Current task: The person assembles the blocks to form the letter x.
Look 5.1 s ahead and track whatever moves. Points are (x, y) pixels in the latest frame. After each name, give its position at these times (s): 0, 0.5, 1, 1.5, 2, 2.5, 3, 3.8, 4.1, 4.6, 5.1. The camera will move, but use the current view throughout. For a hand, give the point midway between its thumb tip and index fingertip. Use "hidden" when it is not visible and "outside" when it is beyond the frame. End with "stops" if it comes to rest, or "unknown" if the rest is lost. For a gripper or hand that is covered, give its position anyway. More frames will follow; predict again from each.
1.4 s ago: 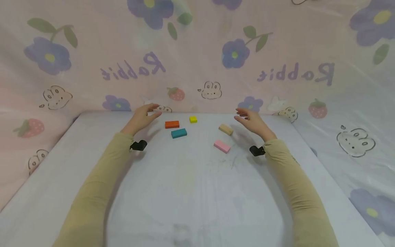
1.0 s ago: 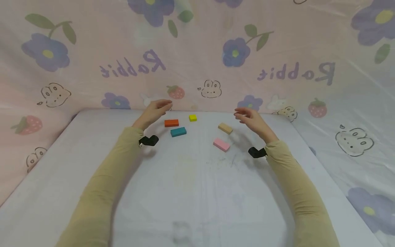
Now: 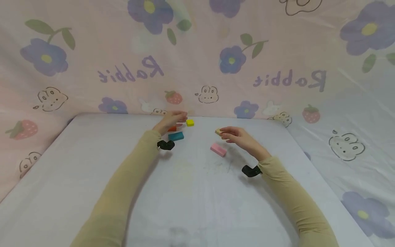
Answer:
small yellow block: (190, 123) (190, 123) (190, 123) (190, 123) (191, 123) (192, 124) (195, 126) (196, 128) (198, 131) (197, 138) (198, 147)
left hand: (188, 114) (189, 116) (190, 121) (190, 123) (192, 123) (193, 124) (196, 126) (198, 128) (199, 131) (199, 138) (200, 148)
right hand: (224, 133) (221, 139) (220, 142) (220, 147) (220, 149) (219, 149) (219, 150) stops

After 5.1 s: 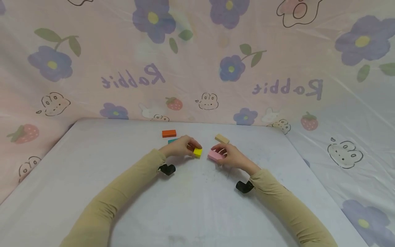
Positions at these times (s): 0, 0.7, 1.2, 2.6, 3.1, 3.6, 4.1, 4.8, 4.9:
pink rectangular block: (215, 156) (210, 161) stops
right hand: (216, 156) (211, 162) (211, 163) (215, 165) (215, 166) (214, 166) (213, 162) stops

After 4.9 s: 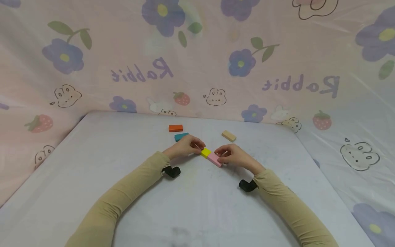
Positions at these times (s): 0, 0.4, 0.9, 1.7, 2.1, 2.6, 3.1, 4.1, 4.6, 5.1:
left hand: (205, 150) (201, 147) (189, 136) (178, 134) (178, 136) (180, 137) (182, 138) (182, 138) (182, 139) (182, 144)

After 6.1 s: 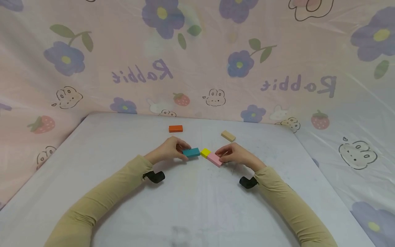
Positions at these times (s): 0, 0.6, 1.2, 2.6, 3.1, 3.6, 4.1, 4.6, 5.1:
teal rectangular block: (191, 152) (194, 159) (194, 159) (196, 160) stops
left hand: (191, 155) (193, 161) (194, 162) (193, 161) (194, 162) (195, 162) (196, 161) (195, 162) (198, 155)

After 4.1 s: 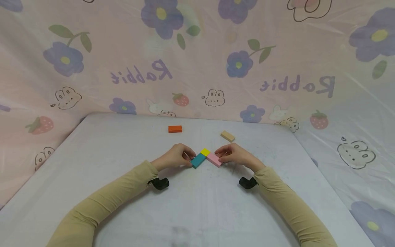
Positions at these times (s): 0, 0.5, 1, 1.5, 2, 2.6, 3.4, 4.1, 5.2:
right hand: (219, 157) (219, 158) (220, 157) (220, 157) (219, 158) (225, 144) (230, 127) (234, 124) (232, 132)

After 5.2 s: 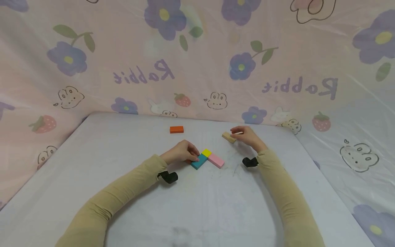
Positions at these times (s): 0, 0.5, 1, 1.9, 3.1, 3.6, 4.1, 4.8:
natural wood block: (229, 137) (229, 137) (229, 137) (229, 137) (228, 139) (226, 137) (218, 141) (214, 146)
right hand: (233, 133) (232, 136) (231, 136) (230, 137) (229, 139) (225, 139) (217, 142) (214, 148)

